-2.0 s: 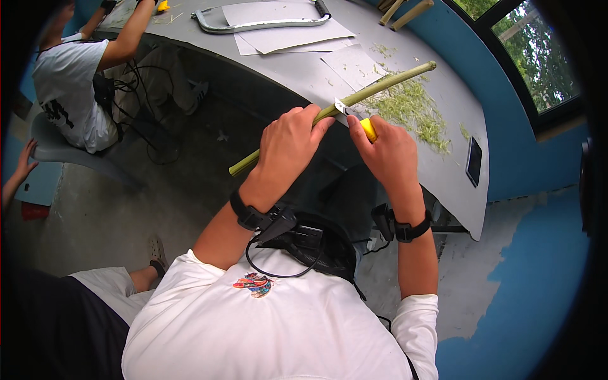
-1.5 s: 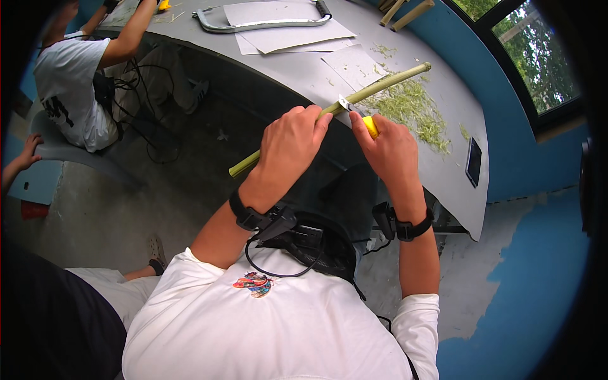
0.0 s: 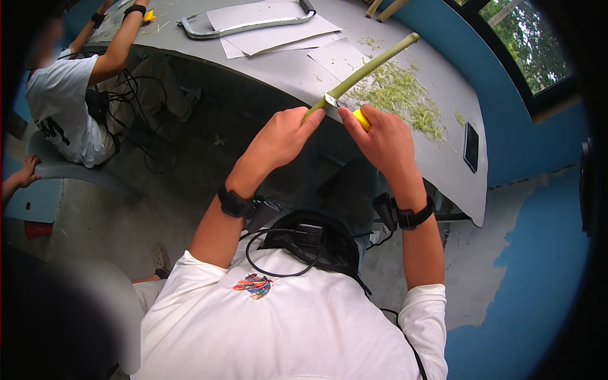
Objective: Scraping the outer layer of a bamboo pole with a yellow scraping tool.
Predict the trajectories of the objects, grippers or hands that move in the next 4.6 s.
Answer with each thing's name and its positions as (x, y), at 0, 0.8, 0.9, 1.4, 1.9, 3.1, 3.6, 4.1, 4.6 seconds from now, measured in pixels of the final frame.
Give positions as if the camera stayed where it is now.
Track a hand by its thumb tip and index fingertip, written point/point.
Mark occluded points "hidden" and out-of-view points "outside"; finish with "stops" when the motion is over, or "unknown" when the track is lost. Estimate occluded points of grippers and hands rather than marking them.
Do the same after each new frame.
yellow utility knife: (360, 117) (362, 120) (360, 119) (366, 118) (362, 116) (363, 116) (373, 106) (365, 115) (376, 103)
right hand: (341, 115)/(369, 132) (344, 116)/(369, 132) (343, 117)/(369, 132) (347, 114)/(371, 130) (345, 110)/(369, 128) (343, 115)/(370, 129) (355, 98)/(376, 119) (347, 114)/(373, 127) (360, 98)/(381, 115)

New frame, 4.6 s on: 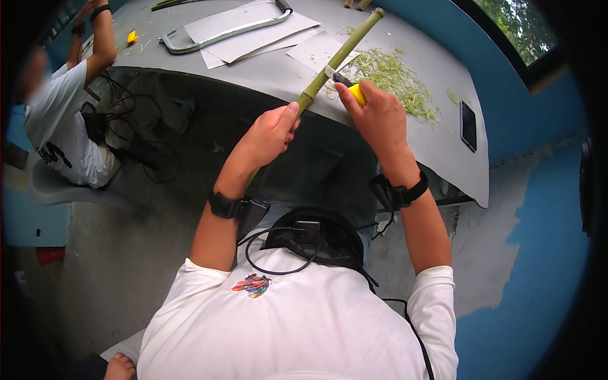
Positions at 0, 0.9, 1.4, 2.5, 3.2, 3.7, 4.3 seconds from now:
green bamboo pole: (306, 98) (303, 104) (297, 108) (293, 112) (291, 119) (283, 119) (286, 126)
yellow utility knife: (356, 92) (351, 102) (360, 90) (365, 98) (390, 91) (418, 93) (427, 105)
left hand: (298, 103)/(294, 129) (289, 110)/(285, 138) (285, 112)/(281, 139) (279, 119)/(272, 142) (277, 124)/(269, 150) (273, 130)/(263, 144) (281, 136)/(268, 144)
right hand: (338, 90)/(363, 104) (333, 101)/(361, 111) (345, 84)/(367, 101) (348, 97)/(370, 110) (378, 83)/(391, 103) (407, 83)/(419, 103) (425, 92)/(421, 107)

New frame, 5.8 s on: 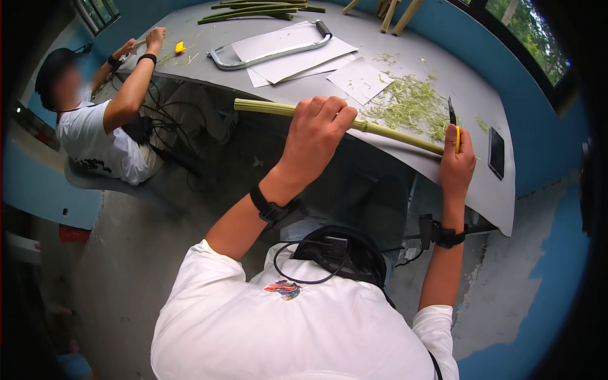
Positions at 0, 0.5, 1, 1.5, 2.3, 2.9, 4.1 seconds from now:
green bamboo pole: (350, 122) (345, 124) (346, 124) (349, 122) (375, 125) (338, 152) (332, 157)
yellow utility knife: (456, 135) (468, 131) (446, 135) (445, 135) (466, 146) (427, 140) (426, 136)
left hand: (343, 128)/(351, 117) (329, 130)/(332, 116) (344, 135)/(338, 114) (358, 137)/(351, 112) (400, 128)/(384, 128) (365, 138)/(342, 152) (359, 140)/(337, 156)
right hand: (452, 126)/(451, 135) (466, 127)/(458, 136) (439, 128)/(445, 136) (438, 128)/(444, 135) (460, 135)/(460, 157) (417, 133)/(431, 154) (411, 127)/(425, 150)

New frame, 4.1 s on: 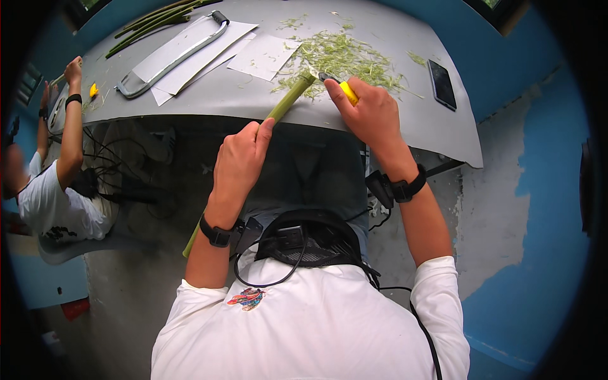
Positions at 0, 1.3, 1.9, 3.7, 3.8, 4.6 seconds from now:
yellow utility knife: (347, 91) (343, 93) (348, 87) (330, 92) (330, 91) (331, 87)
right hand: (325, 87)/(352, 106) (324, 90)/(351, 109) (328, 83)/(350, 101) (307, 93)/(337, 102) (307, 93)/(337, 102) (309, 87)/(339, 99)

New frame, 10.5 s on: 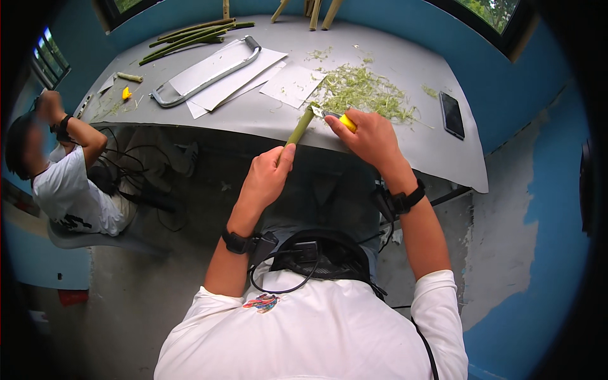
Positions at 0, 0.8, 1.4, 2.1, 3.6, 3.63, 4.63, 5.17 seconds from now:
left hand: (291, 147)/(284, 169) (296, 145)/(283, 162) (296, 148)/(285, 163) (304, 144)/(297, 168) (295, 137)/(283, 163) (295, 137)/(283, 163) (292, 136)/(284, 167) (294, 139)/(286, 169)

